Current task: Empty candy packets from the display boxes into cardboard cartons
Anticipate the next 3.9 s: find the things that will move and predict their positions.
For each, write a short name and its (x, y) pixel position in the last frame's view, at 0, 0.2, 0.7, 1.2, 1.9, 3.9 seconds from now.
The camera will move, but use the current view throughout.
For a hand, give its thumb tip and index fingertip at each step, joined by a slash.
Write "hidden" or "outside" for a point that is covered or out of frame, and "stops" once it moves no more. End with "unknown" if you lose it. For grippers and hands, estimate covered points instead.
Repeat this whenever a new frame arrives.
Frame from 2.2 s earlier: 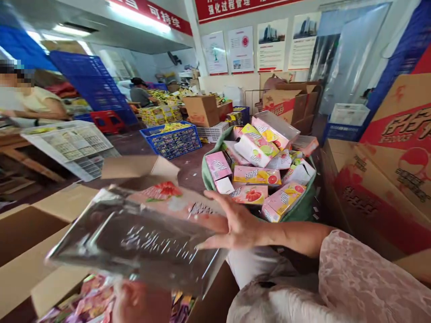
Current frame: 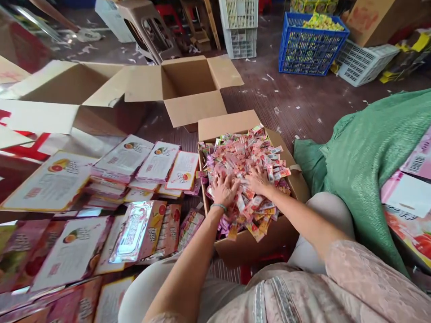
cardboard carton of candy packets: (246, 184) (246, 184) (246, 184) (246, 184) (247, 190) (252, 191)
left hand: (236, 180)/(231, 174) (239, 184)/(231, 179) (237, 173)/(228, 169) (242, 224)/(239, 200) (208, 174)/(199, 169) (226, 150)/(215, 145)
right hand: (241, 183)/(246, 179) (248, 181)/(248, 181) (246, 171)/(245, 170) (253, 222)/(243, 198) (287, 151)/(296, 152) unknown

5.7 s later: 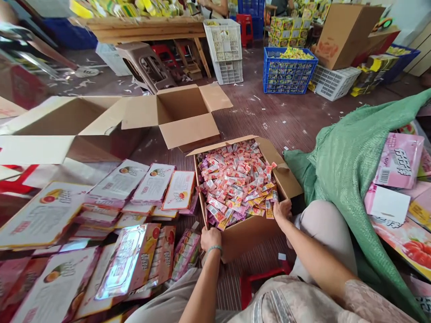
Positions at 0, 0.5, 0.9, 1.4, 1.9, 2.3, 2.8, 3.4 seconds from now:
cardboard carton of candy packets: (239, 190) (240, 177) (233, 168) (237, 162) (236, 162) (238, 163) (234, 163) (238, 163)
white-backed grapefruit candy display box: (179, 190) (179, 190) (179, 190) (179, 190) (179, 190) (176, 191) (166, 217) (161, 228)
white and purple candy display box: (154, 183) (154, 183) (154, 183) (154, 183) (154, 183) (154, 183) (134, 189) (165, 180)
left hand: (210, 229)/(211, 227) (215, 204)/(211, 210) (187, 198)/(197, 192) (214, 184)/(196, 187) (204, 182)/(199, 183) (196, 171)/(197, 171) (177, 200)/(170, 202) (193, 195)/(190, 200)
right hand: (278, 202)/(283, 200) (276, 195)/(285, 191) (274, 166)/(286, 158) (232, 141)/(235, 123) (225, 160)/(231, 151) stops

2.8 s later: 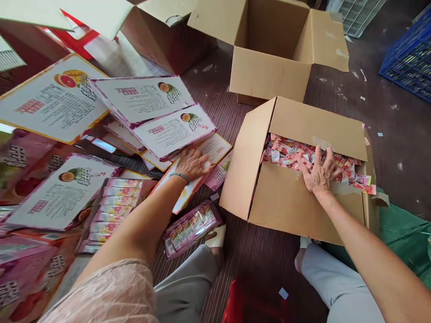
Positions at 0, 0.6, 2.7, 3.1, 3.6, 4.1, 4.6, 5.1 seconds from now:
cardboard carton of candy packets: (306, 170) (312, 173) (303, 176) (305, 177) (308, 175) (308, 174) (304, 173) (294, 175)
white-backed grapefruit candy display box: (192, 175) (182, 188) hidden (202, 194) stops
white and purple candy display box: (175, 130) (212, 136) hidden hidden hidden hidden hidden hidden
left hand: (212, 166)/(204, 162) (232, 174)/(225, 175) unknown
right hand: (302, 161)/(318, 146) (297, 161)/(312, 148) (296, 161)/(309, 147) (339, 173)/(337, 157) unknown

